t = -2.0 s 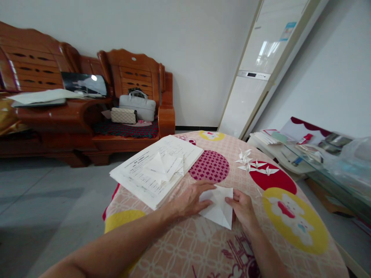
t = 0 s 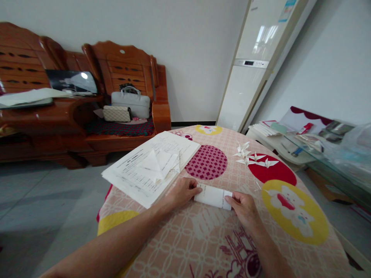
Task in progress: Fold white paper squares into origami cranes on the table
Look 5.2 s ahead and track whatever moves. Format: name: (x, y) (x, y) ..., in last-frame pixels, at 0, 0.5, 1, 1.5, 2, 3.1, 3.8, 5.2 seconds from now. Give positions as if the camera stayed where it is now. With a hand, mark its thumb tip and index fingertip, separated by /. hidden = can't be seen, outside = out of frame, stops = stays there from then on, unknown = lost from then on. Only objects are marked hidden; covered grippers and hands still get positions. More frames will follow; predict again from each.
left hand: (200, 189)/(195, 194) (199, 188)/(196, 194) (196, 190)/(194, 195) (196, 190)/(194, 195) (196, 190)/(194, 195) (196, 190)/(194, 194) (205, 203)/(217, 201) (205, 208)/(218, 202)
right hand: (228, 197)/(227, 205) (228, 194)/(227, 201) (229, 195)/(229, 203) (229, 194)/(229, 201) (229, 194)/(229, 200) (229, 194)/(228, 199) (228, 193)/(228, 198) (220, 199)/(217, 202)

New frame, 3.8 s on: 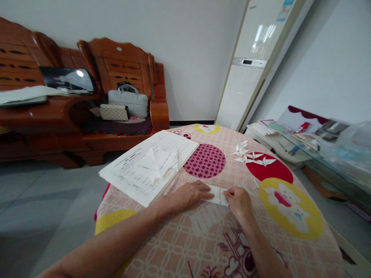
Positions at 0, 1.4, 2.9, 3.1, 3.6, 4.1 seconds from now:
right hand: (226, 192)/(226, 196) (218, 197)/(215, 200) (218, 199)/(214, 194) (219, 199)/(215, 194) (226, 191)/(225, 187) (226, 191)/(224, 192)

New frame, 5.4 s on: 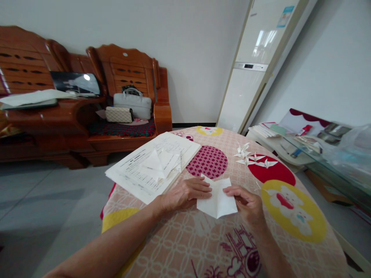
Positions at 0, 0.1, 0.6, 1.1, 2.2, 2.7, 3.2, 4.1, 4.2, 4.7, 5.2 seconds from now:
left hand: (204, 201)/(214, 199) (202, 200)/(213, 199) (197, 203)/(209, 204) (203, 203)/(207, 203) (197, 190)/(199, 175) (196, 190)/(198, 174) (197, 190)/(198, 173) (197, 190)/(198, 173) (197, 190)/(198, 173) (198, 191)/(207, 180) (203, 203)/(216, 202)
right hand: (230, 199)/(228, 197) (228, 201)/(222, 197) (233, 212)/(219, 208) (224, 201)/(222, 205) (226, 195)/(227, 205) stops

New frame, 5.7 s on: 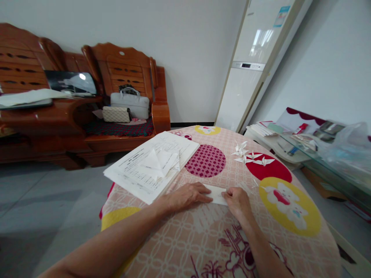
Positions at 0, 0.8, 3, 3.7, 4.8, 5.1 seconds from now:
right hand: (224, 193)/(226, 201) (217, 199)/(213, 201) unknown

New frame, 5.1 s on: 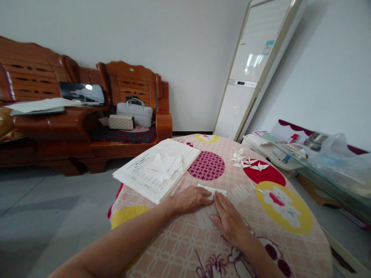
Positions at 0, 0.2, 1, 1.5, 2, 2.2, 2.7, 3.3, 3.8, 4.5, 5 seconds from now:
right hand: (213, 214)/(212, 196) (214, 215)/(212, 198) (223, 203)/(229, 185) (225, 201)/(224, 197) (231, 196)/(230, 197) (232, 196)/(231, 197) (230, 197)/(234, 183) (231, 195)/(235, 183) (232, 196)/(235, 183) (227, 200)/(226, 192) (226, 200)/(225, 195)

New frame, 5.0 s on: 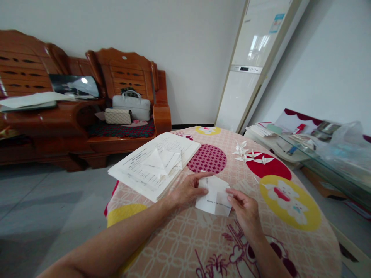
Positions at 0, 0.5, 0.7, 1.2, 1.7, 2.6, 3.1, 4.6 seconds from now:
white paper square: (213, 195) (212, 194) (213, 194) (215, 198) (216, 197) (214, 200) (215, 199) (215, 203)
left hand: (211, 194)/(214, 175) (213, 195)/(215, 176) (213, 193)/(215, 176) (214, 196)/(217, 179) (211, 189)/(214, 182) (215, 192)/(216, 189) (218, 193)/(217, 191) (210, 195)/(213, 193)
right hand: (228, 197)/(227, 191) (224, 199)/(221, 190) (225, 198)/(222, 188) (227, 196)/(225, 191) (230, 196)/(227, 194) (229, 198)/(225, 197) (230, 198)/(225, 196) (225, 198)/(221, 205)

